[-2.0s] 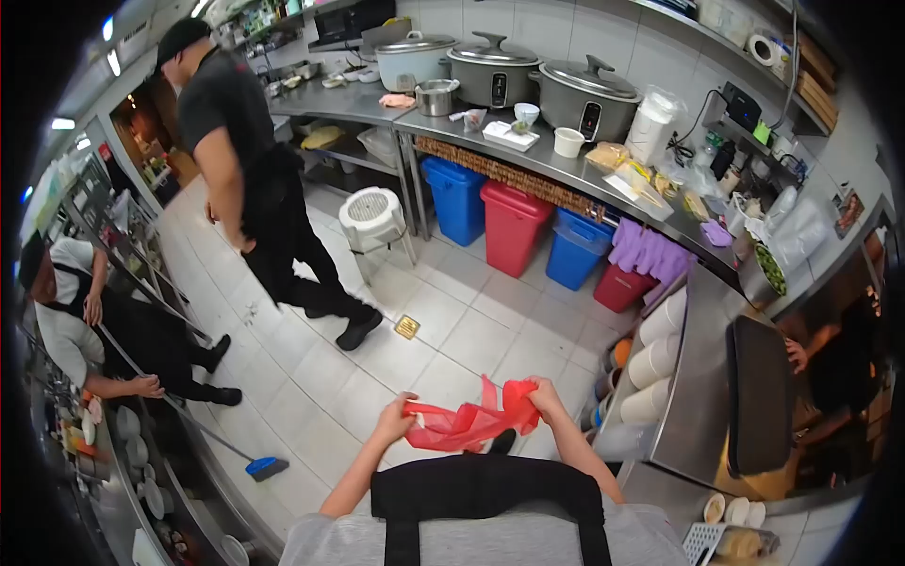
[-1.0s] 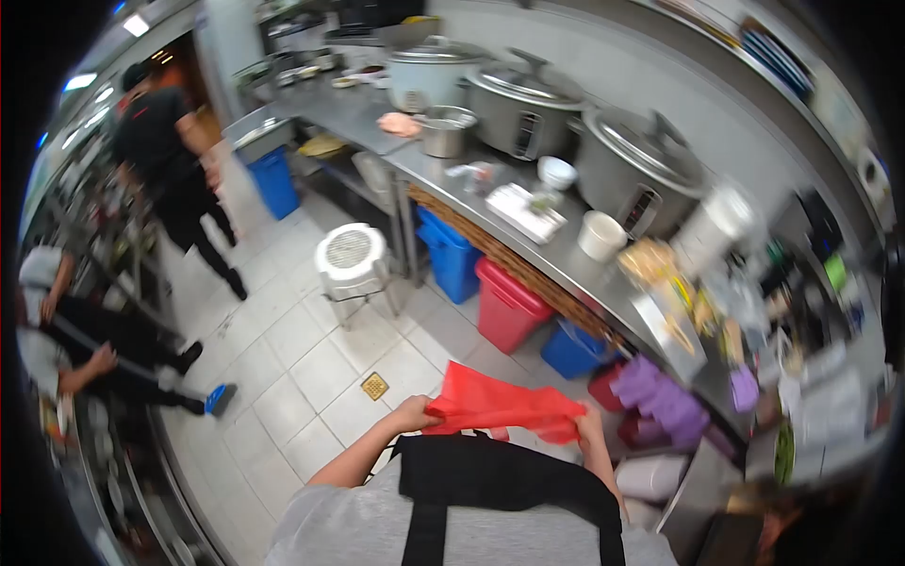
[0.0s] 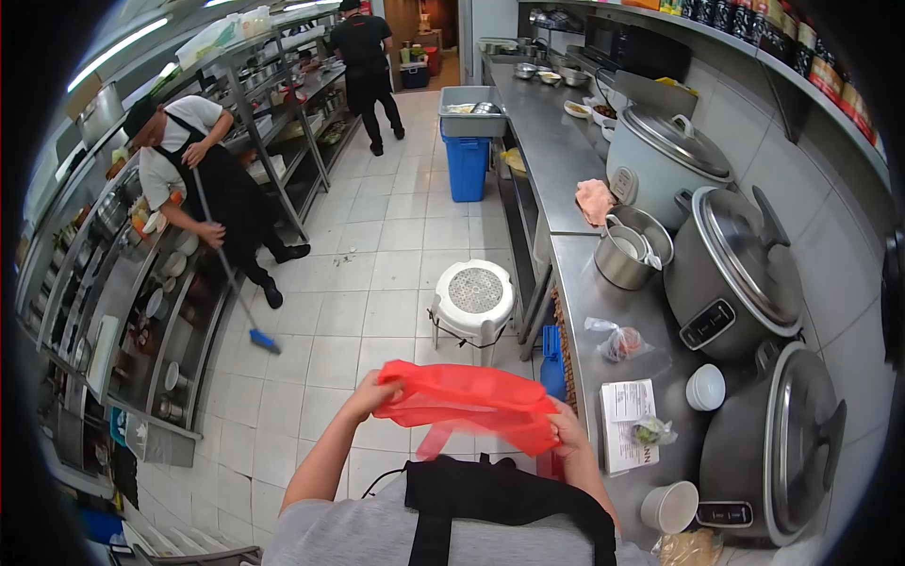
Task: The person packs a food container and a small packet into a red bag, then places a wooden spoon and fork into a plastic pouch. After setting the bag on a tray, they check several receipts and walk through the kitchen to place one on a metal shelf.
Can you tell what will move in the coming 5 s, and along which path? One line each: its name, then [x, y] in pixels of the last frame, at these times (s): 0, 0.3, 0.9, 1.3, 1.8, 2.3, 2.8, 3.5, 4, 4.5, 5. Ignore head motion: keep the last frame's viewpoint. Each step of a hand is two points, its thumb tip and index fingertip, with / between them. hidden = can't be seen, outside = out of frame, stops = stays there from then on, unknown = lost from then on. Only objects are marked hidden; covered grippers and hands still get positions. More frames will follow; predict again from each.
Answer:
red carrier bag: [470, 402] [446, 390] [486, 346] [501, 330] [544, 375] [577, 430] [591, 449] [545, 422] [553, 433] [573, 436] [594, 410]
white printed food box: [628, 424] [628, 424] [628, 424] [628, 424] [628, 424] [628, 424] [628, 424] [628, 424] [628, 424] [635, 440] [672, 452]
white lidded paper cup: [669, 507] [669, 507] [669, 507] [669, 507] [669, 507] [669, 507] [670, 519] [688, 524] stops
small packet of green citrus: [651, 433] [651, 433] [651, 433] [651, 433] [651, 433] [651, 433] [651, 433] [648, 430] [701, 426] stops
left hand: [400, 386]/[403, 380] [393, 353]/[405, 350] [431, 298]/[450, 295] [456, 261]/[478, 259] [548, 294]/[565, 312] [579, 377]/[589, 378] [547, 368]/[574, 361] [518, 369]/[538, 363] [564, 395]/[568, 399] [593, 417]/[600, 417] [611, 363]/[615, 362]
right hand: [541, 407]/[532, 396] [508, 431]/[502, 423] [569, 355]/[555, 347] [579, 390]/[570, 385] [551, 406]/[560, 393] [719, 503]/[723, 485] [674, 543]/[690, 531] [660, 424]/[671, 411] [681, 414]/[688, 410] [643, 441]/[646, 427] [682, 459]/[684, 447]

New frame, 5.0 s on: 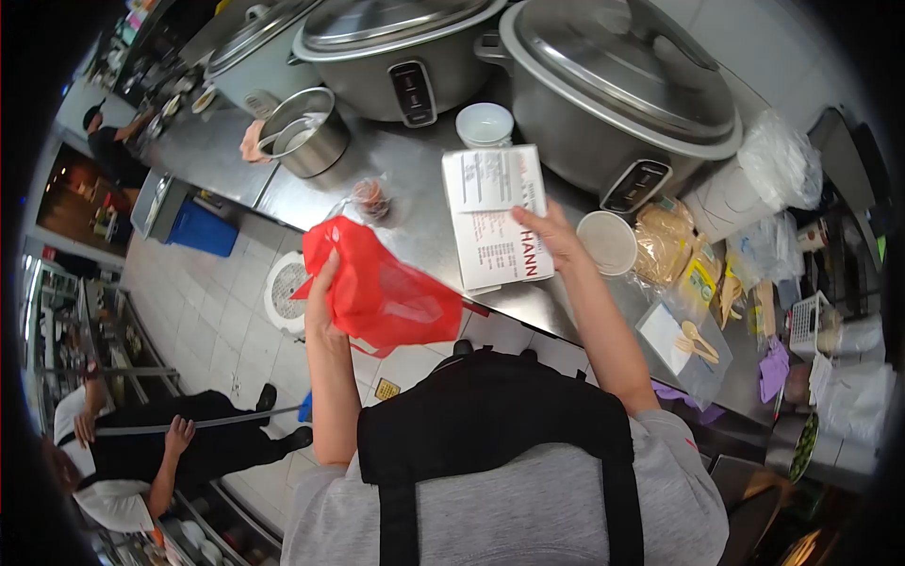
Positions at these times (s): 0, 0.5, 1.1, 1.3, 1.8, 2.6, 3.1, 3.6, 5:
red carrier bag: [379, 290] [460, 259] [466, 273] [459, 270] [469, 266] [456, 238] [459, 246] [465, 281] [467, 249]
white printed food box: [498, 216] [498, 172] [499, 272] [488, 257] [497, 248] [391, 275] stops
left hand: [333, 252]/[345, 240] [384, 189]/[397, 169] [402, 176]/[424, 169] [367, 193]/[386, 180] [432, 231]/[447, 221] [363, 152]/[374, 125] [393, 125]/[394, 119] [509, 222]/[508, 220] [363, 210]/[361, 193]
right hand: [512, 211]/[510, 196] [519, 177]/[543, 135] [484, 277]/[479, 251] [480, 251]/[481, 245] [458, 232]/[458, 224] [570, 222]/[561, 219] [464, 233]/[460, 228] [442, 276]/[454, 243] [620, 217]/[621, 218]

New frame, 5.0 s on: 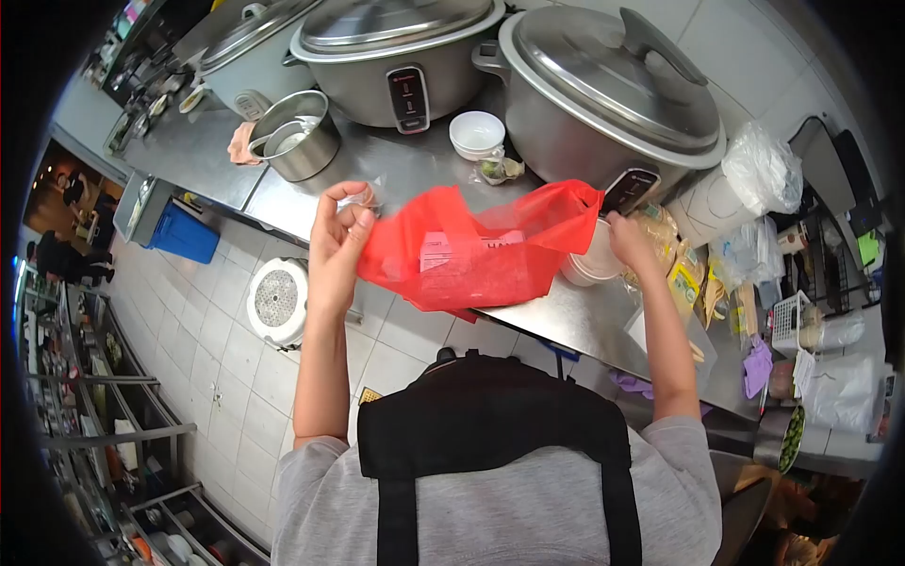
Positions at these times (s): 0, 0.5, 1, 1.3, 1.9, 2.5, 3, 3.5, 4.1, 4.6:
red carrier bag: [474, 252] [450, 264] [431, 286] [423, 279] [401, 257] [378, 267] [375, 261] [416, 240] [692, 483] outside
white lidded paper cup: [594, 255] [658, 172] [453, 253] stops
small packet of green citrus: [496, 170] [496, 170] [496, 170] [496, 170] [445, 114] hidden hidden hidden hidden hidden
sauce cup in clear plastic wrap: [363, 198] [363, 198] [363, 198] [363, 198] [363, 198] [363, 198] [353, 155] hidden hidden hidden
left hand: [371, 210]/[368, 194] [373, 248]/[366, 195] [363, 208]/[373, 158] [345, 300]/[369, 242] [309, 231]/[340, 189] [344, 313]/[348, 259] [291, 270]/[316, 215] [265, 230]/[302, 169] [602, 430]/[671, 267] [804, 525]/[803, 520]
right hand: [609, 223]/[610, 224] [717, 158]/[708, 149] [479, 210]/[483, 206] [495, 202]/[500, 198] [472, 101]/[465, 101] [329, 202]/[335, 200] [363, 171]/[347, 143] [520, 219]/[568, 212] [699, 522]/[709, 519] outside

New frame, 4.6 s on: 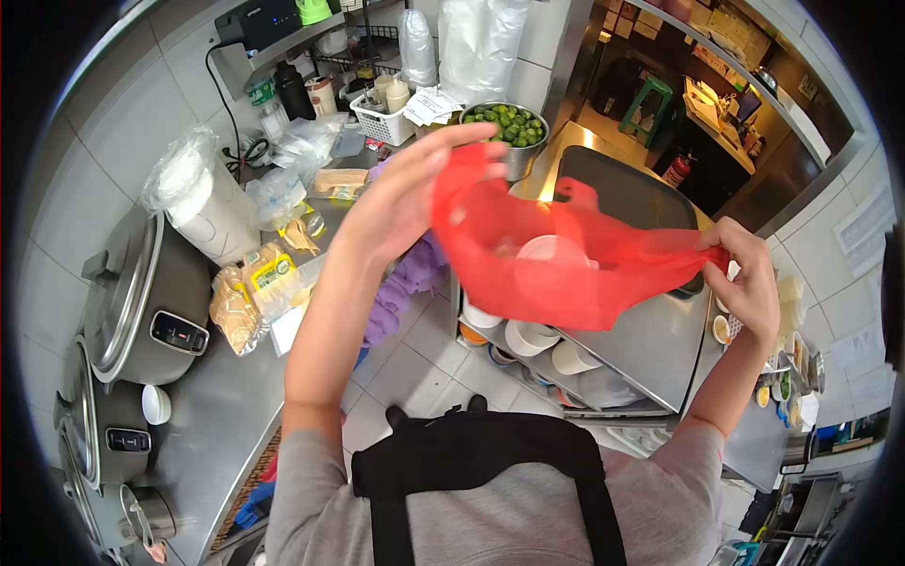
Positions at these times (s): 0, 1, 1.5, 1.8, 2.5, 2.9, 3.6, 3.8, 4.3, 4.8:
red carrier bag: [559, 258] [446, 258] [413, 243] [521, 190] [624, 185] [645, 188] [680, 159] [681, 153] [675, 147] [670, 153]
wrapped cutlery packet: hidden [303, 135] [311, 140] [381, 60] [515, 105] [622, 166] hidden hidden hidden hidden
left hand: [444, 147]/[489, 133] [451, 257]/[479, 259] [434, 203]/[462, 212] [491, 176]/[520, 178] [547, 141]/[560, 136] [584, 82]/[601, 91] [634, 81]/[644, 96] stops
right hand: [712, 269]/[710, 251] [318, 133]/[321, 128] [323, 145]/[333, 130] [411, 33]/[411, 30] [540, 233]/[540, 229] [709, 239]/[711, 231] [738, 114]/[741, 114] [758, 48]/[769, 50] unknown

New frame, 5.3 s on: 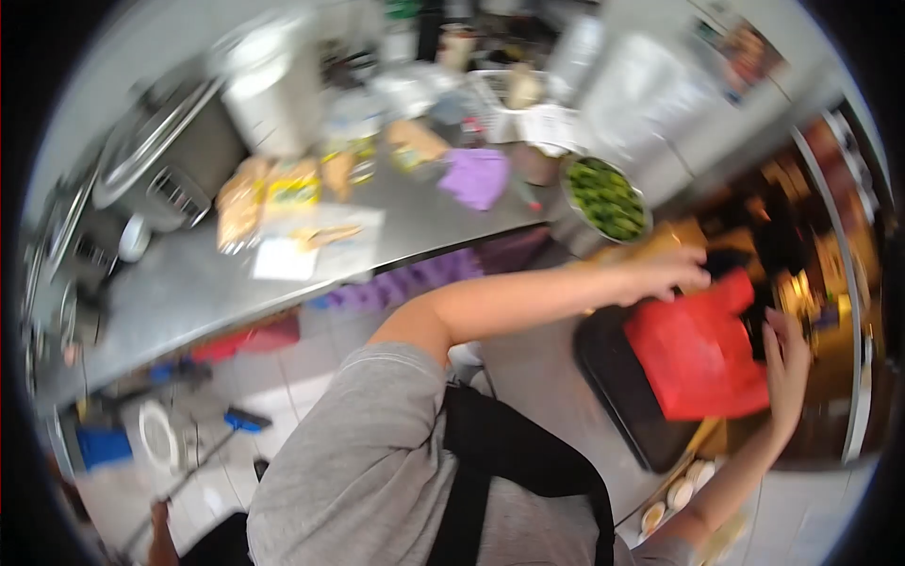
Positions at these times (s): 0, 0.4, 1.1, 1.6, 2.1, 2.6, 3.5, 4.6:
clear plastic pouch with napkin: [317, 242] [317, 242] [317, 242] [313, 253] [251, 264] [246, 265] [242, 268] [253, 256]
wooden spoon and fork: [325, 235] [325, 235] [325, 235] [316, 238] [260, 255] [261, 259] [254, 254] [350, 164]
left hand: [705, 277]/[704, 257] [340, 328]/[350, 322] [237, 296]/[238, 287] [260, 269]/[253, 264] [221, 296]/[211, 291] [258, 279]/[251, 273] [256, 279]/[242, 269] [299, 221]/[295, 212]
right hand: [769, 328]/[770, 315] [521, 278]/[519, 256] [456, 177]/[461, 173] [331, 211]/[322, 195] [274, 235]/[268, 229] [281, 248]/[281, 243] [269, 242]/[262, 238] [378, 152]/[370, 159]

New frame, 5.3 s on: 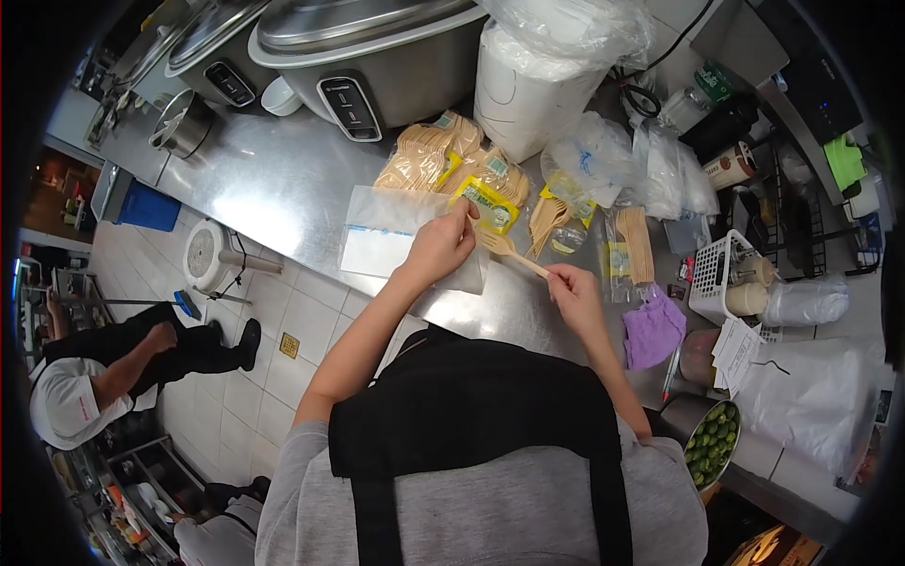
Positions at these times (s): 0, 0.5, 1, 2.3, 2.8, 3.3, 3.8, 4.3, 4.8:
clear plastic pouch with napkin: [403, 238] [419, 247] [415, 210] [483, 301] [485, 301] [487, 296] [495, 285] [539, 310] [543, 352]
wooden spoon and fork: [512, 252] [474, 232] [437, 219] [505, 284] hidden hidden hidden hidden hidden
left hand: [470, 235]/[471, 217] [449, 198]/[451, 195] [439, 181]/[435, 178] [419, 315]/[416, 314] [412, 287]/[410, 289] [417, 280]/[412, 278] [467, 301]/[488, 274] [472, 303]/[499, 296] [499, 327]/[502, 327]
right hand: [549, 275]/[542, 274] [500, 241]/[492, 243] [459, 228]/[470, 235] [558, 330]/[557, 328] [565, 303]/[566, 299] [556, 299]/[559, 300] [557, 295]/[567, 282] [584, 304]/[608, 275] [601, 354]/[608, 360]

